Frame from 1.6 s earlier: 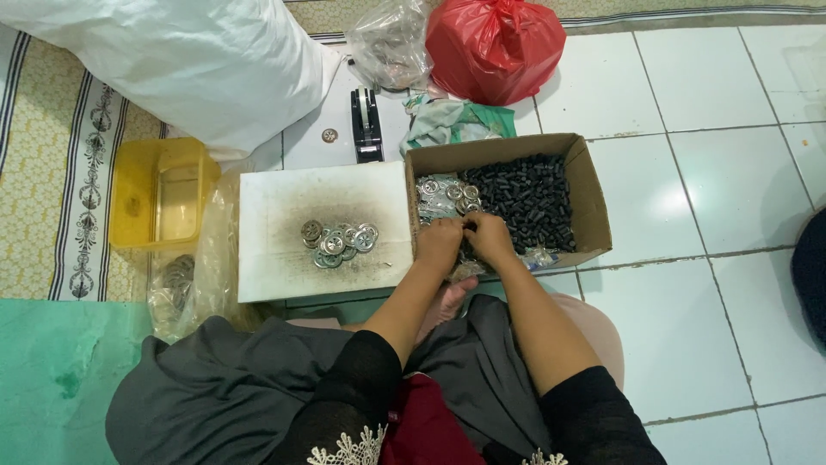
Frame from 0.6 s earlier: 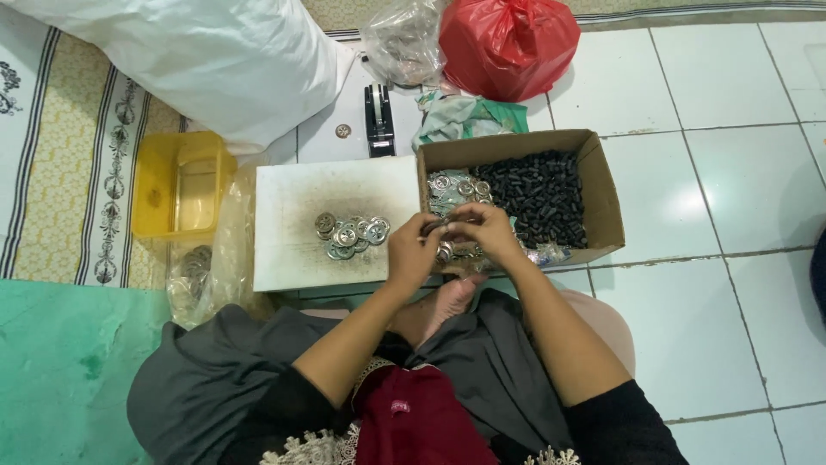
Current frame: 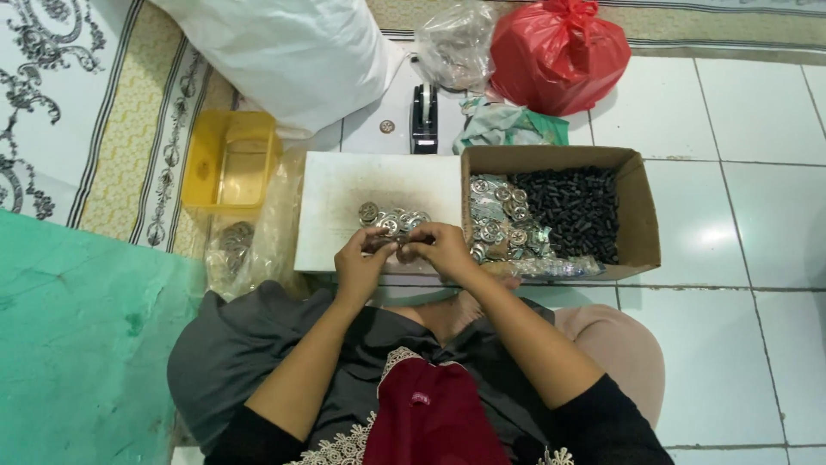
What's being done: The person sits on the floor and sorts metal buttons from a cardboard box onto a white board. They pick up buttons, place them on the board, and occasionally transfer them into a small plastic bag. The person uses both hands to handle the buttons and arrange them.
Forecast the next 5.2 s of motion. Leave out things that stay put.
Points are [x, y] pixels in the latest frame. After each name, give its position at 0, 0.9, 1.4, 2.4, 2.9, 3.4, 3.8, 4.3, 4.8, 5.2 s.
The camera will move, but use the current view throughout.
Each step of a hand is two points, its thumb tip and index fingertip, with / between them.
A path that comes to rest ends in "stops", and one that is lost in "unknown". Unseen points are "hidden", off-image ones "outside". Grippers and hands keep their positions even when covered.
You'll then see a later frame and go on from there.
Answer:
bunch of round metal buttons: hidden hidden hidden hidden [509, 225] [509, 208] [462, 215] [389, 209] [386, 221] [392, 222]
left hand: [395, 246]/[385, 231] [380, 225]/[372, 211] [430, 236]/[434, 227] [487, 236]/[487, 237] [496, 228]/[495, 230] [505, 209]/[498, 202] [459, 226]/[454, 208] [382, 219]/[377, 203] [372, 219]/[376, 205] [368, 222]/[375, 208]
right hand: [405, 248]/[406, 236] [406, 225]/[411, 201] [526, 214]/[523, 204] [501, 235]/[496, 230] [512, 228]/[507, 221] [519, 212]/[525, 203] [473, 217]/[482, 200] [401, 213]/[405, 202] [399, 213]/[398, 200] [409, 207]/[410, 191]

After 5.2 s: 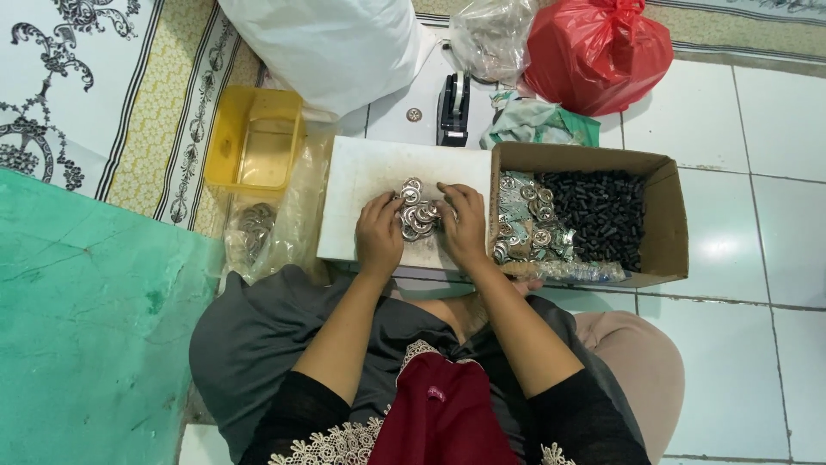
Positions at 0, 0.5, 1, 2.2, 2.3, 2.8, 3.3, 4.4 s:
small clear plastic bag: hidden hidden hidden [293, 206] [295, 206] [291, 209] [401, 245] [394, 273]
left hand: [394, 214]/[402, 200] [361, 203]/[360, 187] [272, 248]/[268, 231] [270, 212]/[276, 204] [291, 225]/[288, 209] [294, 227]/[287, 216] [371, 249]/[371, 236] [408, 281]/[392, 269]
right hand: [437, 202]/[439, 185] [428, 193]/[431, 182] [302, 257]/[293, 243] [301, 239]/[297, 232] [304, 237]/[301, 229] [321, 250]/[314, 243] [439, 234]/[440, 223] [416, 277]/[418, 249]

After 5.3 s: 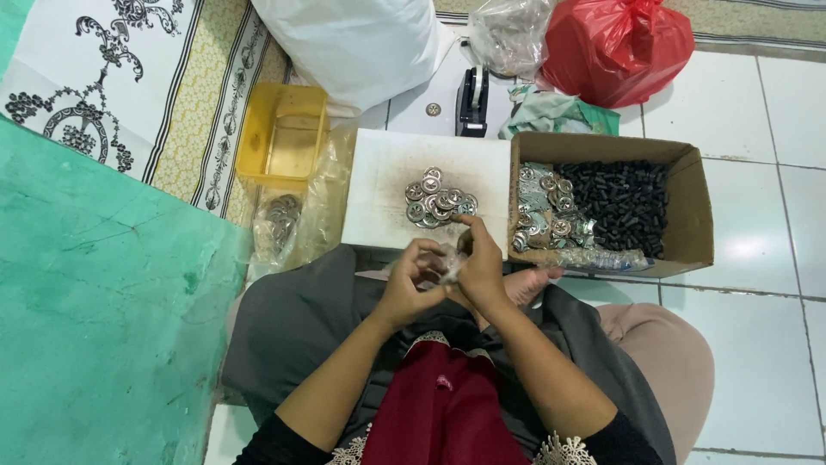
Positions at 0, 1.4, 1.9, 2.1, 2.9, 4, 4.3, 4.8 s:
small clear plastic bag: [445, 256] [432, 264] [434, 264] [415, 242] [413, 218] [408, 212] [415, 221] [400, 212]
bunch of round metal buttons: hidden hidden hidden hidden [440, 206] [456, 178] [421, 189] [411, 206]
left hand: [454, 292]/[442, 253] [424, 271]/[418, 257] [422, 261]/[430, 271] [392, 245]/[406, 237] [395, 228]/[405, 213] [398, 222]/[401, 205] [407, 224]/[407, 207] [398, 216]/[401, 195]
right hand: [450, 252]/[454, 219] [435, 265]/[435, 242] [432, 269]/[436, 230] [415, 250]/[418, 225] [451, 212]/[439, 201] [459, 177]/[464, 166] [427, 183]/[435, 167] [416, 211]/[410, 204]

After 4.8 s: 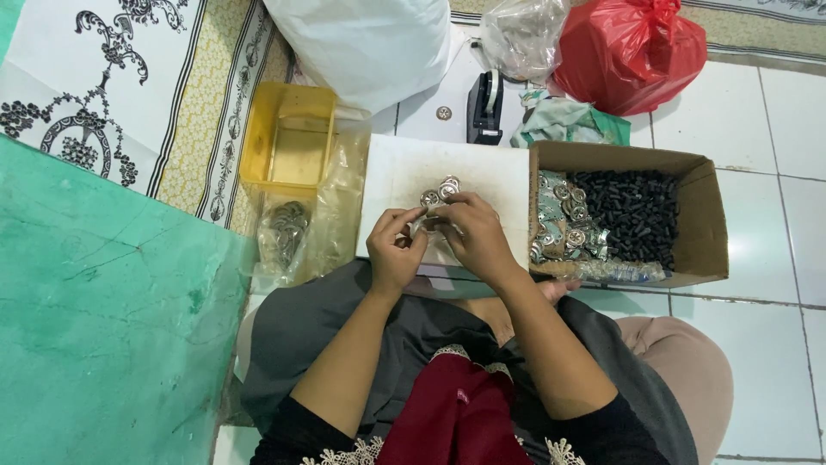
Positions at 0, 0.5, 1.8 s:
left hand: [420, 228]/[424, 207] [403, 225]/[403, 203] [410, 225]/[410, 206]
right hand: [438, 224]/[434, 217] [482, 213]/[480, 197] [442, 212]/[437, 203]

